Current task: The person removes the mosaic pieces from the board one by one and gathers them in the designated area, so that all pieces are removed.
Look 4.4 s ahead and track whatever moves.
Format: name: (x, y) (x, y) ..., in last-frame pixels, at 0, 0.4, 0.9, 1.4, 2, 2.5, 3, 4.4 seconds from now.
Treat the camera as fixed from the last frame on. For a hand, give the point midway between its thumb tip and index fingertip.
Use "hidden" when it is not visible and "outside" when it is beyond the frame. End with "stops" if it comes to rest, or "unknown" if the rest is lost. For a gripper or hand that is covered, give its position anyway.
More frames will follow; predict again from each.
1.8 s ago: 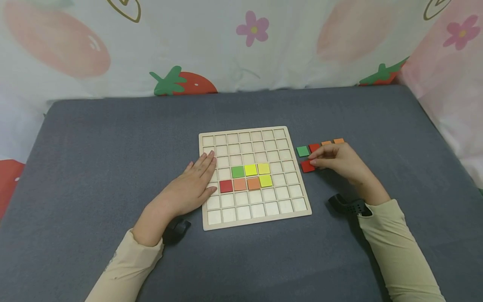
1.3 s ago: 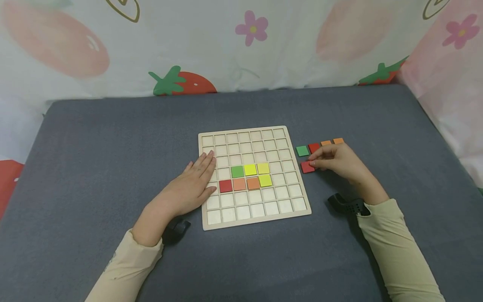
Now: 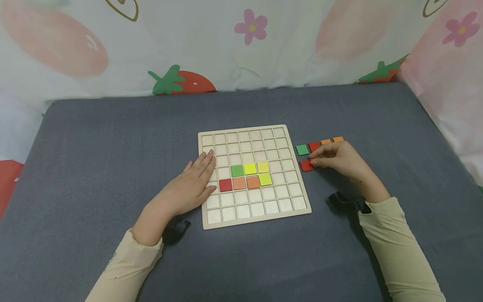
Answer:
right hand: (303, 159) (304, 158) (305, 158) (299, 159) (281, 159) (264, 158) (248, 160) (237, 167)

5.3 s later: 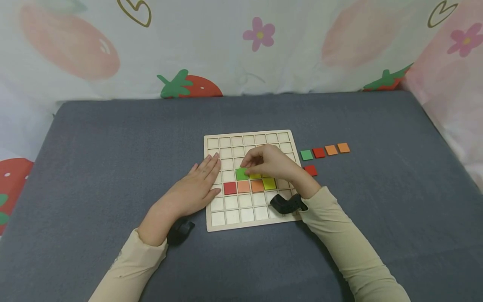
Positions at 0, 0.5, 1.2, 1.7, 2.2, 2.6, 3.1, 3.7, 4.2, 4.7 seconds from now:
lime green square tile: (242, 174) (242, 172) (243, 169) (245, 170) (252, 172) (255, 172) (260, 172) (270, 174) (276, 173) (281, 171)
right hand: (241, 170) (241, 170) (242, 165) (244, 166) (249, 167) (253, 167) (258, 167) (267, 169) (273, 169) (278, 167)

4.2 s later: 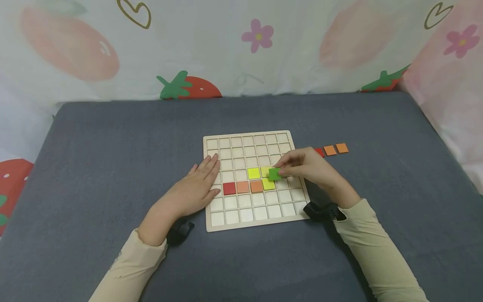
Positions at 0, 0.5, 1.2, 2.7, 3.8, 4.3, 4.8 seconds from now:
lime green square tile: (275, 174) (280, 171) (287, 167) (297, 161) (305, 163) (309, 162) (313, 162)
right hand: (272, 170) (277, 167) (283, 163) (294, 159) (300, 159) (304, 158) (308, 157)

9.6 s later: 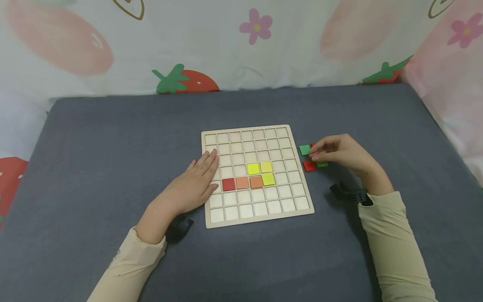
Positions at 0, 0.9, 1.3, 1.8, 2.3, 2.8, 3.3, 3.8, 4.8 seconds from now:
right hand: (304, 155) (278, 157) (267, 158) (254, 158) (252, 160) (252, 164) stops

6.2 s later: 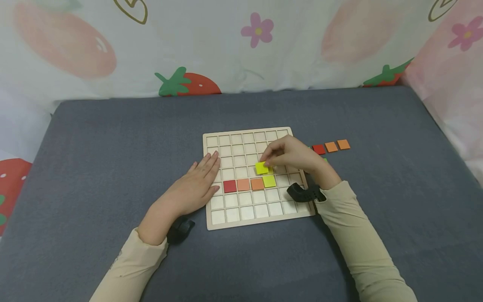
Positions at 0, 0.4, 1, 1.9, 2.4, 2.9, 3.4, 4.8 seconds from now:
yellow square tile: (262, 168) (268, 167) (273, 168) (281, 169) (291, 169) (300, 166) (308, 164) (320, 161)
right hand: (259, 163) (264, 163) (270, 163) (278, 164) (286, 164) (295, 161) (302, 158) (314, 156)

